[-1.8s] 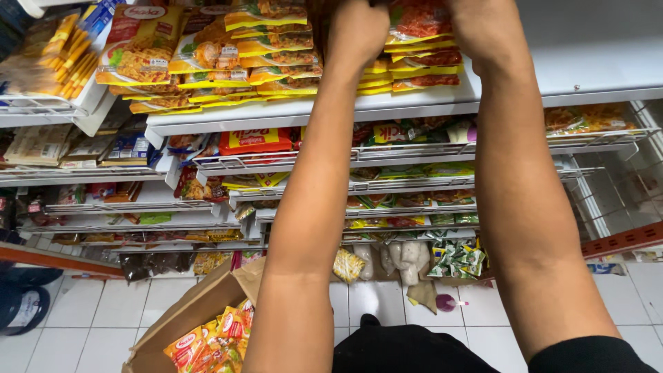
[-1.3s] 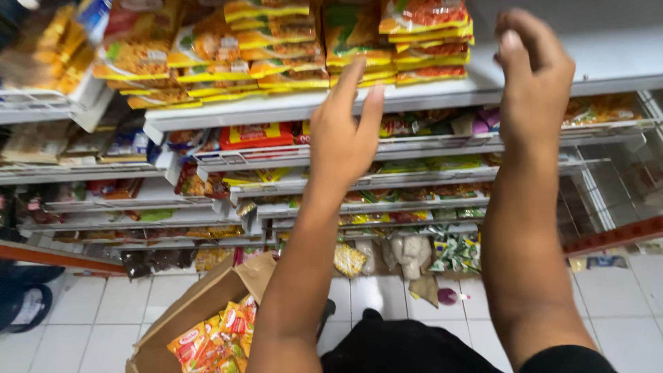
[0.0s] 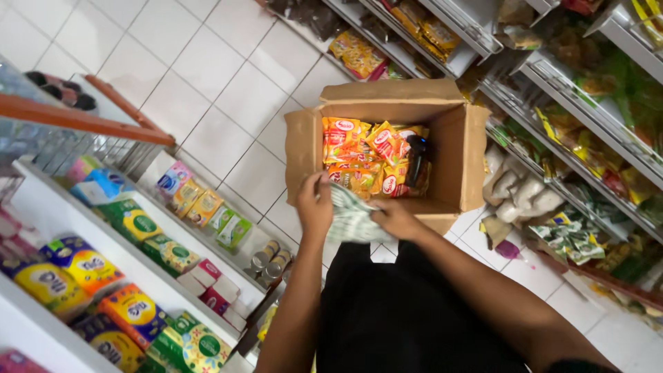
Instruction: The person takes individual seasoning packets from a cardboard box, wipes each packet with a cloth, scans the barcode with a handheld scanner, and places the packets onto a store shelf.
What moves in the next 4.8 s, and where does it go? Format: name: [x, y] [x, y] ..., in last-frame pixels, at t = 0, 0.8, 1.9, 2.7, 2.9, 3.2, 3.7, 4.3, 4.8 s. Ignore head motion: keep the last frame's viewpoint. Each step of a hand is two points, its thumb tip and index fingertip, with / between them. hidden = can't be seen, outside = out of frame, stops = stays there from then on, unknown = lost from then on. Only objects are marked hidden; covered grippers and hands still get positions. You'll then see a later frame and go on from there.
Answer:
green checked cloth: [352, 218] [432, 259] [385, 224] [412, 202] [334, 223] [311, 256] [301, 243] [318, 235] hidden
orange and yellow Sasa seasoning packet: hidden hidden [319, 180] [345, 182] [328, 152] [292, 159] [271, 197] [311, 186] [335, 226]
left hand: [326, 177]/[326, 175] [334, 133]/[327, 129] [302, 181]/[323, 160] [300, 150]/[335, 157] [308, 135]/[337, 144] [270, 124]/[298, 134] [250, 175]/[260, 168] [298, 181]/[302, 170] [318, 212]/[319, 203]
right hand: [372, 216]/[364, 210] [458, 277]/[457, 282] [401, 209]/[400, 188] [482, 150]/[431, 147] [342, 199]/[344, 148] [322, 241]/[323, 205] [321, 213]/[333, 187] [324, 215]/[328, 208] [346, 233]/[335, 220]

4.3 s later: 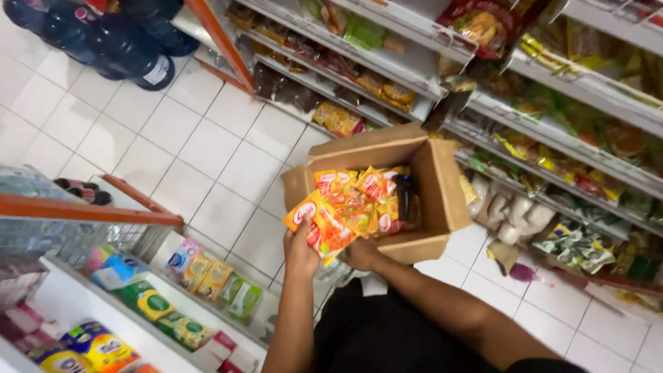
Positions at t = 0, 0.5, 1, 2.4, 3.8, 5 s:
green checked cloth: [334, 271] hidden hidden [331, 277] [338, 243] [338, 243]
orange and yellow Sasa seasoning packet: [320, 226] [348, 261] [331, 269] [319, 224] [331, 206] [321, 182]
left hand: [308, 222]/[310, 213] [330, 249]/[330, 241] [310, 257]/[311, 247] [304, 217]/[303, 204] [318, 176]/[337, 174] [312, 150]/[328, 159]
right hand: [338, 257]/[341, 250] [361, 267]/[349, 257] [326, 274]/[318, 264] [328, 259]/[323, 238] [411, 205]/[418, 203] [406, 210]/[410, 213]

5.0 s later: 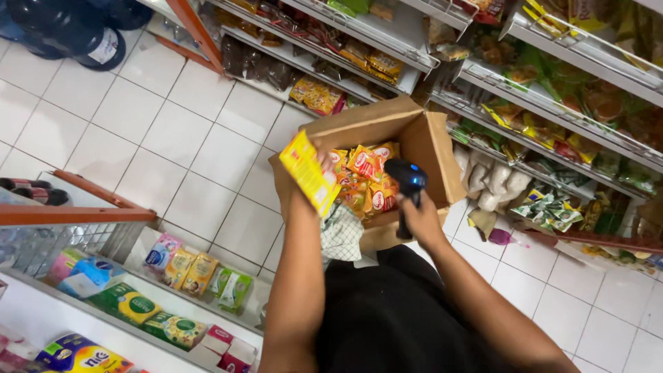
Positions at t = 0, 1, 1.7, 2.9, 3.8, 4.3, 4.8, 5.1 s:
black handheld barcode scanner: [407, 184] [394, 168] hidden hidden hidden hidden hidden hidden
orange and yellow Sasa seasoning packet: [310, 173] [313, 220] [587, 225] outside hidden hidden outside hidden
left hand: [297, 138]/[316, 147] [282, 194]/[290, 196] [571, 242]/[573, 237] outside outside outside outside outside
right hand: [400, 197]/[404, 199] [380, 171]/[393, 167] [595, 249]/[580, 235] outside outside outside outside outside

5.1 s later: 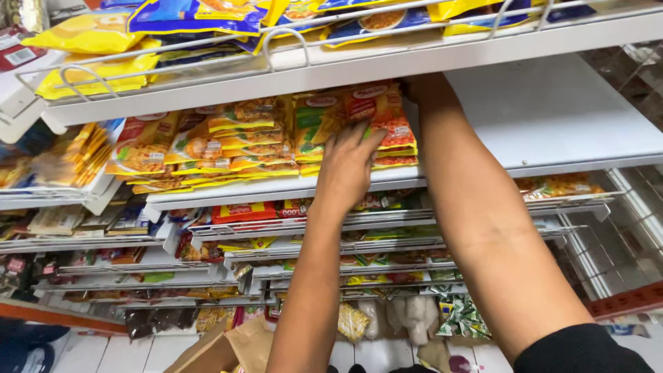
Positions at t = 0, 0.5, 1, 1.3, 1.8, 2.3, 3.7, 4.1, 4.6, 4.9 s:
left hand: [373, 155]/[384, 132] [371, 151]/[382, 126] [400, 142]/[386, 111] [373, 204]/[360, 168] outside outside outside outside outside outside
right hand: [398, 28]/[393, 30] [394, 24]/[390, 25] [418, 85]/[417, 70] [387, 158]/[390, 130] outside outside outside outside outside outside

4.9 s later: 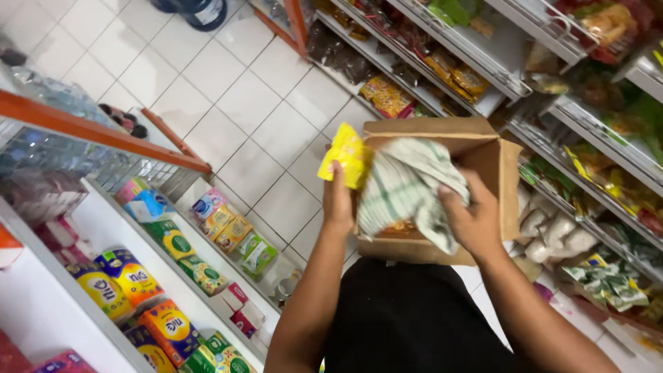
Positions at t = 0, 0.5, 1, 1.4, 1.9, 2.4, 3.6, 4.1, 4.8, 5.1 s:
green checked cloth: [409, 192] [475, 159] [370, 168] [438, 146] [373, 176] [410, 220] [443, 167] [361, 188] [360, 233] [366, 240]
orange and yellow Sasa seasoning packet: [346, 156] [365, 146] [388, 173] [402, 190] [391, 189] [381, 188] [376, 159] [319, 190] [325, 205] [360, 200]
left hand: [336, 168]/[349, 152] [332, 152]/[354, 125] [370, 167]/[389, 152] [372, 163]/[390, 158] [371, 162]/[393, 146] [369, 163]/[394, 157] [360, 165]/[376, 151] [284, 195]/[297, 165] [290, 198]/[303, 184] [334, 186]/[345, 180]
right hand: [440, 191]/[438, 177] [438, 173]/[434, 160] [403, 160]/[402, 141] [429, 187]/[426, 181] [372, 216]/[383, 178] [428, 203]/[429, 171] [431, 182]/[424, 174] [373, 174]/[370, 170] [354, 225]/[356, 210] [377, 210]/[374, 198]

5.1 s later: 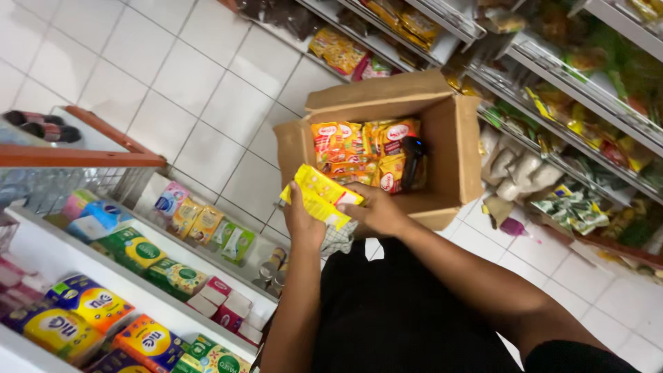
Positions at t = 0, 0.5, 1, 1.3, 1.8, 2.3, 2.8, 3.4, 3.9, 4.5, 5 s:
black handheld barcode scanner: [411, 161] [407, 145] [411, 146] [411, 152] [425, 194] [387, 200] [379, 228] [376, 165] [381, 152] [362, 171] [362, 171]
orange and yellow Sasa seasoning packet: [322, 197] [307, 177] [294, 187] [302, 175] [354, 160] [349, 175] [317, 175] [283, 188] [317, 211] [335, 199] [575, 244]
left hand: [292, 185]/[305, 175] [293, 176]/[297, 164] [278, 184]/[292, 171] [286, 174]/[297, 162] [335, 162]/[349, 149] [342, 174]/[364, 169] [304, 180]/[310, 157] [268, 183]/[283, 168] [303, 214]/[301, 200] [318, 191]/[324, 179] [547, 223]/[569, 227]
right hand: [341, 208]/[337, 194] [388, 159]/[391, 159] [396, 152]/[405, 157] [404, 167]/[420, 160] [407, 217]/[410, 208] [393, 230]/[398, 212] [383, 269]/[383, 247] [372, 179]/[388, 172] [368, 160]/[383, 167] [374, 190]/[372, 172] [578, 309]/[607, 286]

